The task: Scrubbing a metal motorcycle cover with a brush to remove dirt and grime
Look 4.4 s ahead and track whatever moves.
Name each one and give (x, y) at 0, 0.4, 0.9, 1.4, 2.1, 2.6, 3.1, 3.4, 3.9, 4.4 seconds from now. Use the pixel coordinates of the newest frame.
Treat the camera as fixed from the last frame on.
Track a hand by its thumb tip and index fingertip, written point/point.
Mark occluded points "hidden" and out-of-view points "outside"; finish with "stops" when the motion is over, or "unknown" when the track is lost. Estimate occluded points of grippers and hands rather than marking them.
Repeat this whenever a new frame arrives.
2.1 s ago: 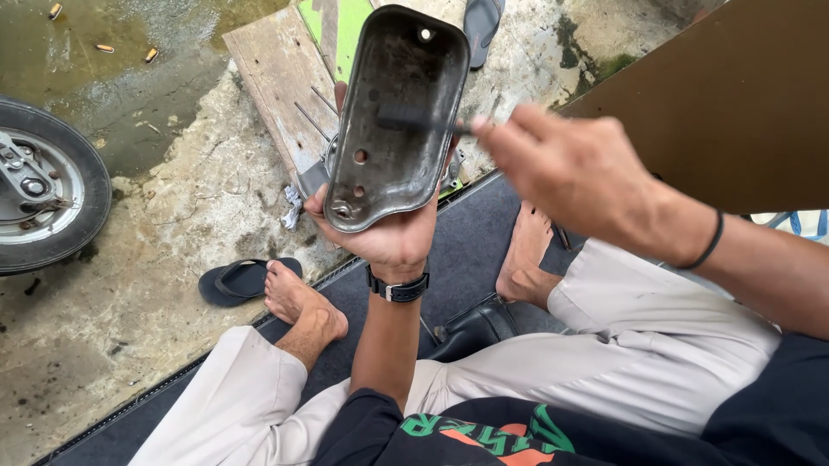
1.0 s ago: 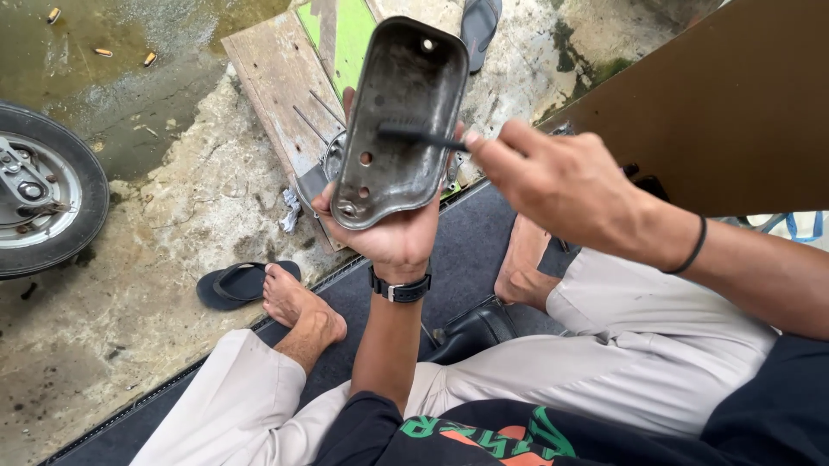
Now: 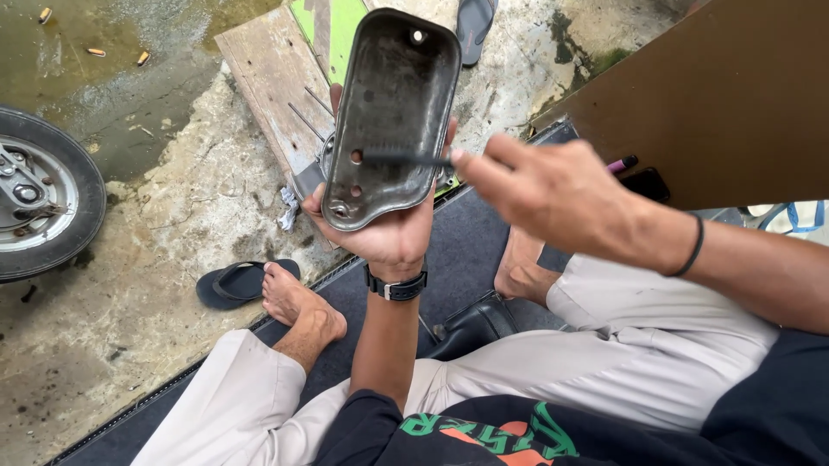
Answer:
metal motorcycle cover: (392, 119) (398, 120) (400, 121) (399, 118) (403, 125) (403, 125) (405, 125) (411, 126) (403, 125) (400, 117)
black scrub brush: (439, 160) (436, 177) (438, 158) (439, 141) (443, 147) (432, 181) (433, 178) (471, 89) (474, 98) (468, 119)
left hand: (316, 192)/(337, 90) (324, 191)/(347, 91) (325, 191)/(346, 90) (322, 192)/(342, 91) (328, 196)/(350, 94) (328, 193)/(350, 97) (331, 195)/(352, 96) (336, 195)/(359, 95) (327, 191)/(350, 94) (324, 187)/(336, 94)
right hand: (492, 170)/(463, 150) (485, 192)/(457, 165) (483, 171)/(464, 150) (486, 156)/(469, 129) (487, 162)/(469, 139) (482, 192)/(451, 167) (485, 189)/(456, 162) (503, 110)/(504, 98) (506, 110)/(511, 100) (499, 135)/(504, 114)

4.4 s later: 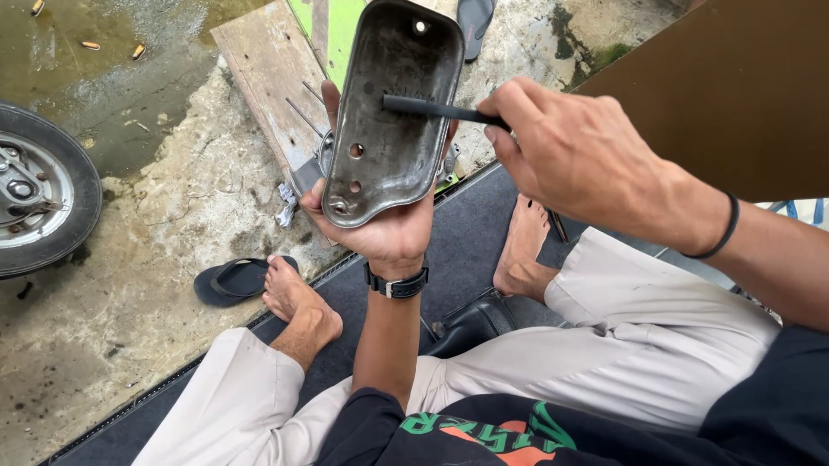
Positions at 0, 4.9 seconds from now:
metal motorcycle cover: (392, 114) (423, 138)
left hand: (315, 188)/(327, 91) (342, 214)/(359, 101)

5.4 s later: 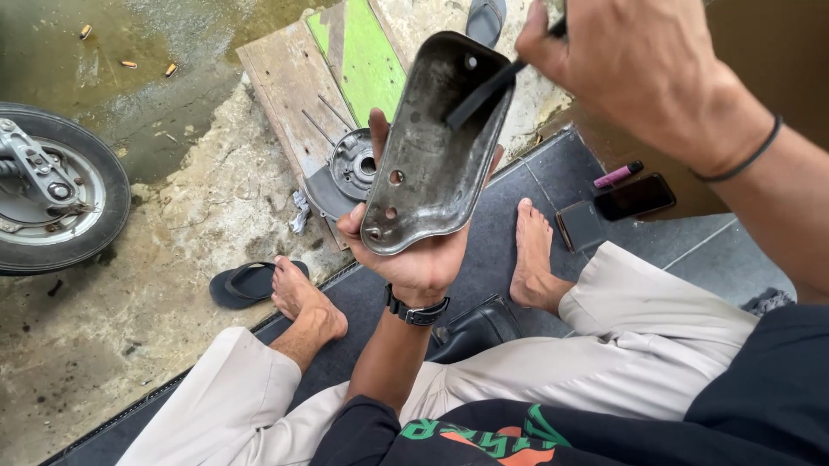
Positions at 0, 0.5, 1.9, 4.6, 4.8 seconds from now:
black scrub brush: (506, 75) (492, 100) (490, 101) (471, 132) (475, 124)
right hand: (527, 24)/(549, 6) (515, 47)/(518, 39) (511, 44)/(519, 39) (494, 53)/(497, 46) unknown

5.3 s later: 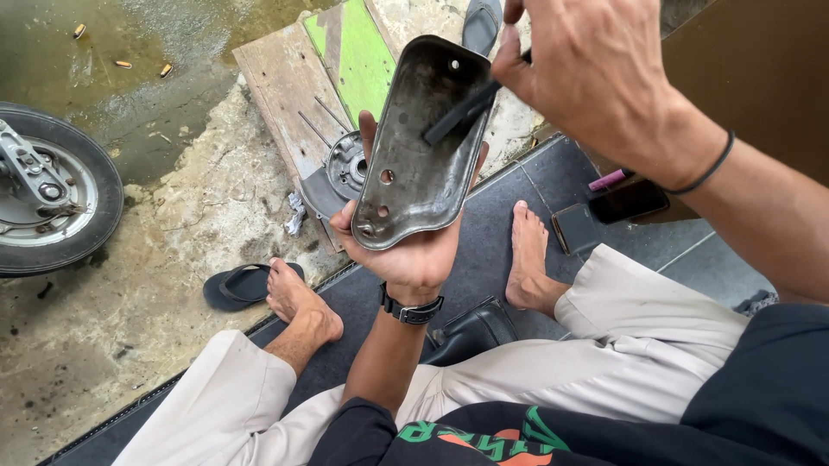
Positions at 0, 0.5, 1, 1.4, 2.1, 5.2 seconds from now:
black scrub brush: (483, 96) (480, 98) (478, 101) (476, 103) (456, 144) (470, 103)

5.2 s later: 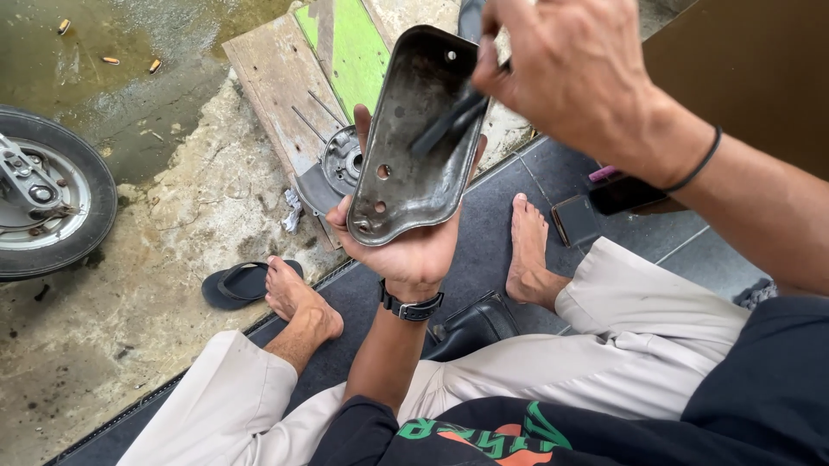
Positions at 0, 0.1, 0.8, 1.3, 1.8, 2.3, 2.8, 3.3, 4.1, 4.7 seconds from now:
black scrub brush: (469, 101) (469, 104) (473, 121) (481, 102) (475, 104) (468, 105) (473, 98) (474, 95) (455, 147) (463, 137)

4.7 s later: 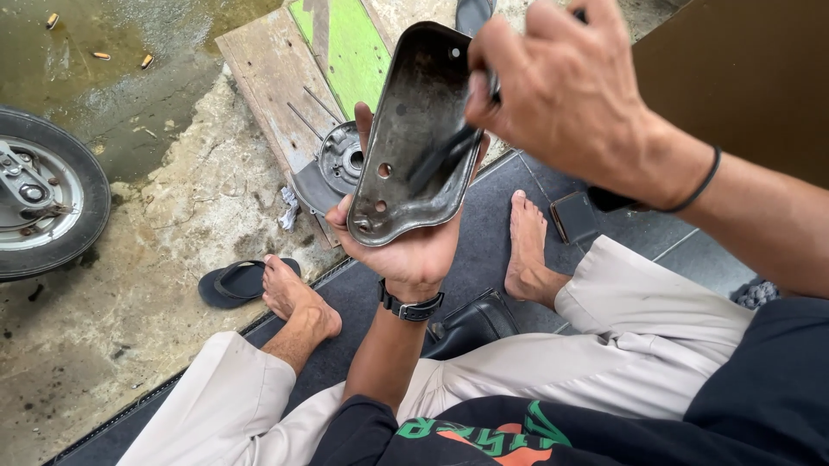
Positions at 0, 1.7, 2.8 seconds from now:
black scrub brush: (462, 135) (491, 89) (488, 79)
right hand: (478, 59)/(488, 51) (514, 35)/(518, 24) (515, 18)/(523, 6)

